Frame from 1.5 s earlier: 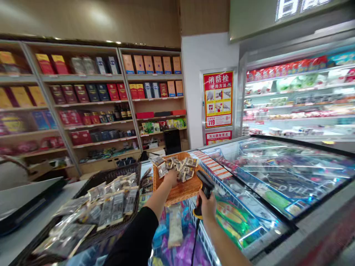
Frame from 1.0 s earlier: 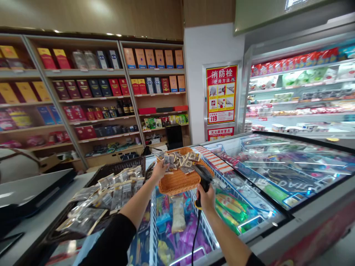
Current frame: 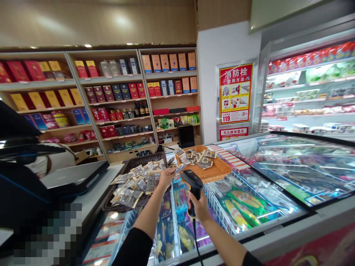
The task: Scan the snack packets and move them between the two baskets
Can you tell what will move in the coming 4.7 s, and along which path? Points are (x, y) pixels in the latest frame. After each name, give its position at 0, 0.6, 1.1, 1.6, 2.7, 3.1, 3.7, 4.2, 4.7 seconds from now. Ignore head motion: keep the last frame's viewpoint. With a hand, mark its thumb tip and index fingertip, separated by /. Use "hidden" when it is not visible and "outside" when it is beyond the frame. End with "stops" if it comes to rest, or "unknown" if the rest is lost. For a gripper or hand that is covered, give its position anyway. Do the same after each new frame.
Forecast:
black handheld barcode scanner: (194, 188) (201, 185) (222, 173) (226, 171) (198, 185) (197, 186) (205, 186) (215, 181) (225, 173)
clear snack packet with beige ends: (179, 168) (169, 164) hidden hidden hidden hidden hidden hidden hidden
clear snack packet with beige ends: hidden hidden (205, 163) (209, 160) (180, 167) (181, 163) (179, 159) hidden hidden
left hand: (178, 172)/(179, 170) (163, 169)/(169, 164) (161, 160)/(164, 154) (205, 165)/(208, 158) (178, 166)/(178, 165) (178, 167)/(177, 164) (174, 168)/(177, 162) (151, 168)/(156, 159) unknown
right hand: (189, 191)/(190, 195) (196, 187)/(198, 192) (215, 174)/(219, 177) (220, 171)/(223, 176) (194, 191)/(195, 191) (195, 192)/(194, 189) (200, 189)/(203, 192) (209, 180)/(212, 184) (220, 174)/(223, 178)

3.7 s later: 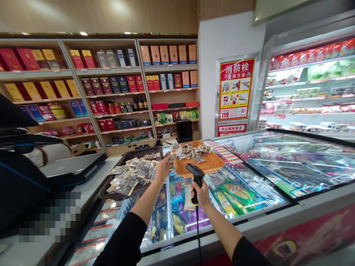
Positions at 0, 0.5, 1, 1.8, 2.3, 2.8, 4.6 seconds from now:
black handheld barcode scanner: (197, 179) (207, 174) (218, 168) (211, 170) (189, 178) (190, 177) (220, 164)
clear snack packet with beige ends: hidden (182, 154) (180, 153) (177, 151) (170, 158) (170, 160) hidden
left hand: (169, 162)/(172, 156) (147, 161)/(151, 153) unknown
right hand: (192, 181)/(195, 184) (202, 173)/(204, 178) (212, 168)/(215, 172) (206, 170)/(208, 173) (186, 183)/(187, 184) (186, 183)/(188, 185) (215, 163)/(216, 167)

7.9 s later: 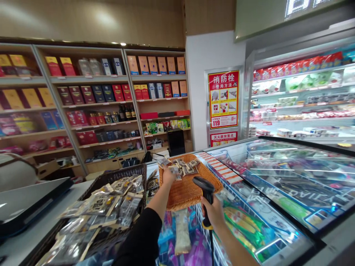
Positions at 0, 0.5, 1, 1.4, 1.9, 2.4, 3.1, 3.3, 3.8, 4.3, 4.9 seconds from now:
black handheld barcode scanner: (206, 194) (178, 208) (174, 216) (174, 218) (179, 217) (180, 215) (195, 204) (203, 192) (202, 193) (203, 197) (175, 216)
clear snack packet with beige ends: (174, 171) (144, 190) (142, 194) (145, 194) (85, 224) hidden hidden hidden hidden hidden hidden
clear snack packet with beige ends: hidden hidden hidden hidden hidden hidden hidden hidden (177, 171) (168, 175) (150, 186)
left hand: (178, 174)/(169, 167) (147, 187)/(146, 181) (148, 190)/(150, 182) (150, 190)/(151, 183) (107, 222)/(118, 208) (101, 198)/(111, 191) (146, 194)/(156, 186) (166, 183)/(173, 177) (175, 175)/(177, 167) (172, 180)/(170, 176) (152, 186)/(153, 183)
right hand: (200, 195)/(204, 202) (172, 218)/(175, 219) (168, 229)/(171, 228) (167, 229)/(171, 229) (170, 227)/(176, 231) (173, 223)/(178, 227) (187, 206)/(192, 213) (196, 194)/(201, 201) (197, 195)/(200, 199) (197, 199)/(201, 202) (172, 226)/(173, 223)

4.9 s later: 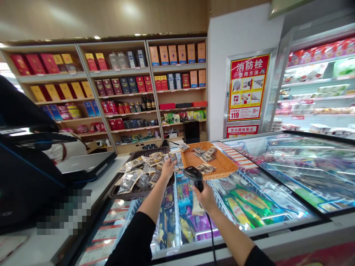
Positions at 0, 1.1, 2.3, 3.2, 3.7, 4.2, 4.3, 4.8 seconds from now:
black handheld barcode scanner: (196, 181) (204, 181) (221, 175) (204, 179) stops
clear snack packet with beige ends: (204, 168) (204, 168) (204, 167) (182, 155) (188, 161) stops
left hand: (177, 160)/(178, 159) (179, 162)/(179, 159) (201, 172)/(201, 166) (185, 162)/(183, 162) (188, 166)/(188, 163) stops
right hand: (194, 186)/(194, 186) (198, 183)/(202, 187) (216, 175)/(218, 181) (198, 183)/(200, 187) stops

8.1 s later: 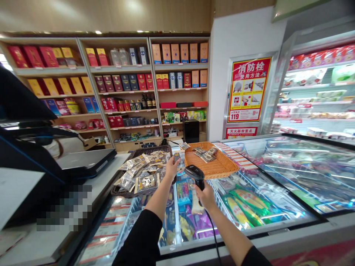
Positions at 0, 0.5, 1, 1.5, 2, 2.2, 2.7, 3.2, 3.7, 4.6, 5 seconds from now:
black handheld barcode scanner: (198, 179) (208, 178) (231, 169) (232, 169) (226, 171) (210, 173) (200, 179) (199, 178) (205, 178) (206, 177) (228, 170)
clear snack packet with beige ends: (179, 161) (154, 161) hidden hidden hidden hidden hidden hidden hidden hidden hidden
clear snack packet with beige ends: hidden (205, 156) (205, 156) (209, 153) (194, 154) (183, 157) (181, 160) (182, 160) (178, 156) (162, 156) hidden
left hand: (180, 159)/(181, 158) (161, 165)/(157, 158) (195, 159)/(196, 153) (212, 160)/(211, 157) (194, 152)/(194, 155) (186, 159)/(185, 157) (184, 159)/(183, 156) (184, 159)/(184, 156) (179, 156)/(179, 153) (174, 164)/(171, 154) unknown
right hand: (194, 185)/(196, 186) (202, 181)/(205, 187) (225, 169)/(228, 174) (226, 167)/(228, 173) (220, 171)/(223, 175) (206, 177)/(207, 180) (198, 184)/(197, 183) (197, 185)/(197, 183) (200, 183)/(201, 185) (202, 182)/(204, 185) (222, 170)/(225, 174)

